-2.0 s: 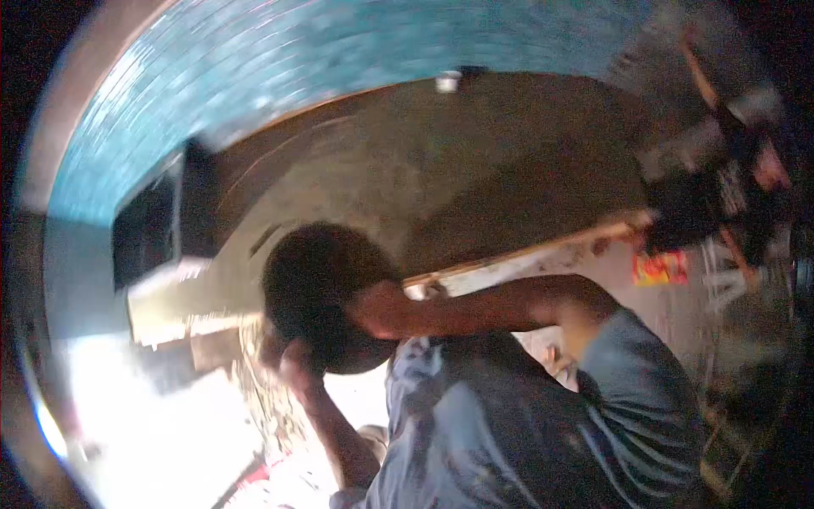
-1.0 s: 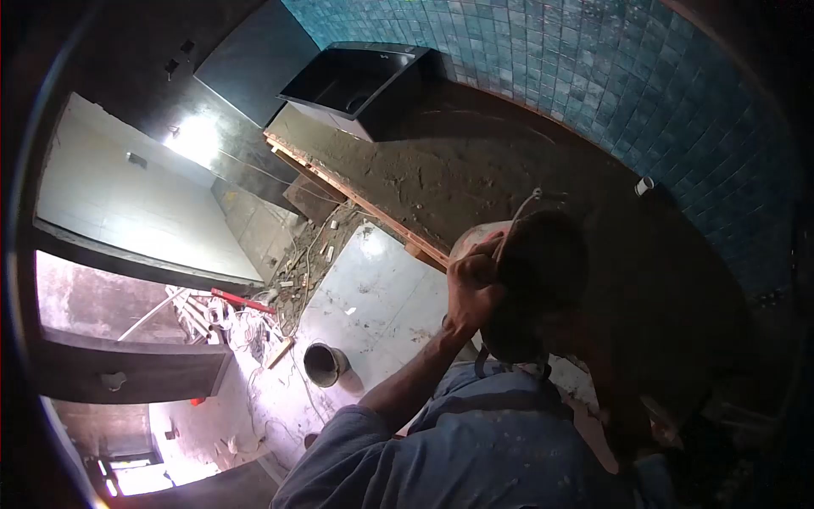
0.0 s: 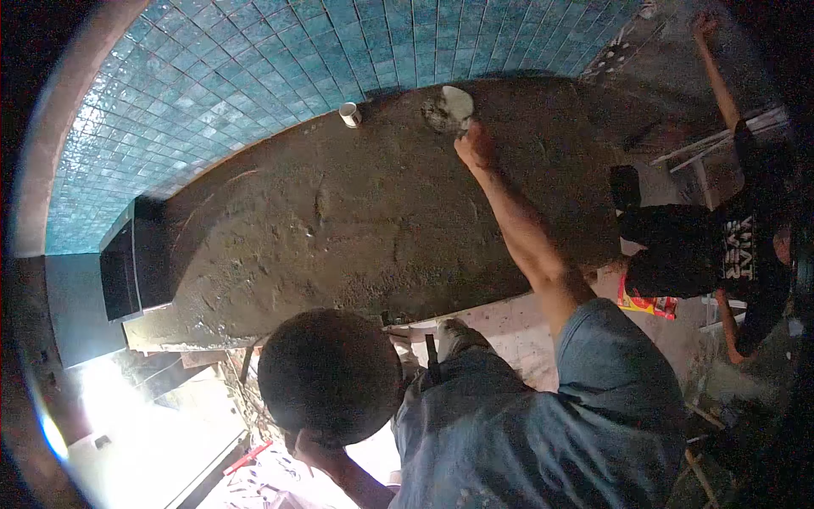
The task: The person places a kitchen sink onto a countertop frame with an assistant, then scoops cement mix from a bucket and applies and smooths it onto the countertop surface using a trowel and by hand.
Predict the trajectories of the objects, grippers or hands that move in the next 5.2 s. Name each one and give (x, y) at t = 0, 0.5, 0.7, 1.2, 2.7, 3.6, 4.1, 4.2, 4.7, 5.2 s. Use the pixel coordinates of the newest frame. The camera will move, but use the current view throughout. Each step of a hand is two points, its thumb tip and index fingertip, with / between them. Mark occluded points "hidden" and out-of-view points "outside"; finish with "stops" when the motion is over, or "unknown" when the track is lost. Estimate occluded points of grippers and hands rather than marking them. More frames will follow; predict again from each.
plastic cement bucket: (329, 377) (322, 388) (322, 384) (329, 365) (323, 382) (324, 372) (320, 395) (312, 413) (270, 452) (213, 457)
small metal trowel: (453, 112) (432, 113) (435, 105) (466, 117) (415, 111) (484, 257) hidden hidden hidden (239, 454)
left hand: (314, 431)/(311, 425) (310, 442)/(292, 429) (303, 434)/(292, 425) (302, 414)/(301, 411) (305, 434)/(297, 423) (305, 423)/(302, 422) (282, 427)/(272, 406) (281, 437)/(269, 414) (269, 464)/(262, 455) (219, 475)/(214, 465)
right hand: (454, 138)/(464, 123) (434, 125)/(437, 126) (438, 122)/(447, 118) (485, 131)/(491, 125) (410, 117)/(417, 119) (492, 258)/(495, 251) (355, 410)/(353, 398) (356, 403)/(354, 391) (324, 415)/(323, 410) (241, 453)/(252, 449)

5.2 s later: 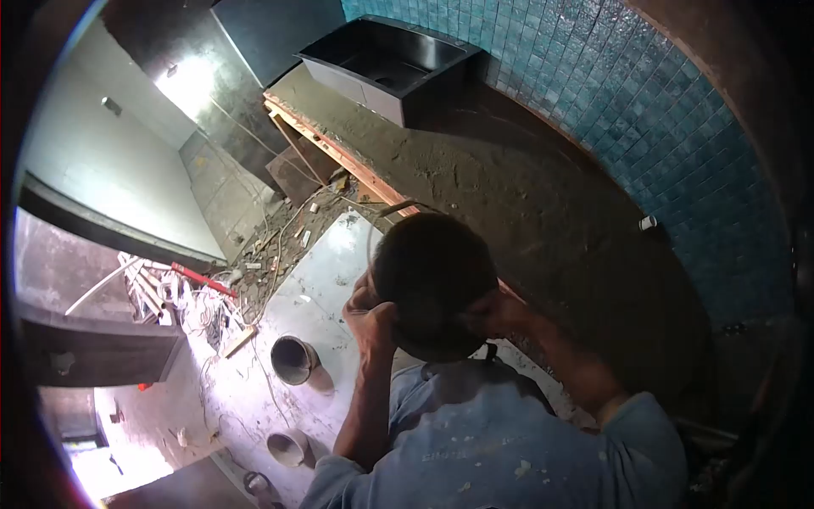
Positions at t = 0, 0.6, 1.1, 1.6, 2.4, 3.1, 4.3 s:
plastic cement bucket: (432, 285) (320, 221) (298, 200) (289, 200) (289, 187) (292, 194) (235, 146)
small metal trowel: (439, 314) (431, 161) (453, 127) (452, 131) (517, 142) (492, 138) (260, 166)
left hand: (393, 308)/(391, 288) (277, 244)/(275, 240) (259, 222)/(259, 216) (249, 225)/(246, 217) (249, 204)/(251, 204) (251, 214)/(251, 212) (214, 162)/(213, 163)
right hand: (466, 319)/(472, 326) (454, 179)/(454, 182) (471, 133)/(476, 127) (463, 133)/(472, 135) (503, 141)/(509, 149) (489, 146)/(500, 150) (269, 164)/(267, 163)

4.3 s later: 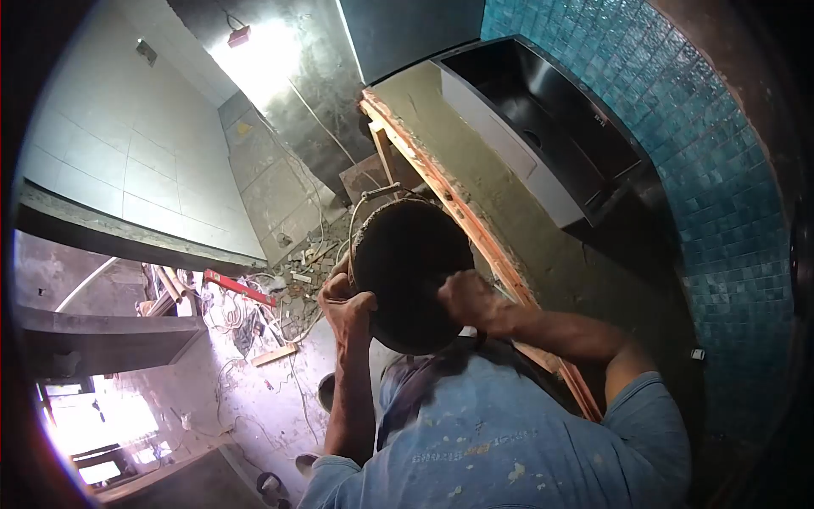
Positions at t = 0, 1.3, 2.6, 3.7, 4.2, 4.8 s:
plastic cement bucket: (410, 276) (270, 153) (280, 162) (275, 183) stops
small metal trowel: (426, 289) hidden (405, 68) (424, 68) (419, 84) (416, 77)
left hand: (369, 300)/(361, 293) (253, 172)/(246, 180) (246, 181)/(240, 181) (243, 204)/(236, 202) stops
right hand: (444, 294)/(436, 286) (334, 192)/(332, 191) (406, 80)/(409, 86) (421, 72)/(421, 79) (409, 93)/(420, 97) (408, 82)/(404, 90)

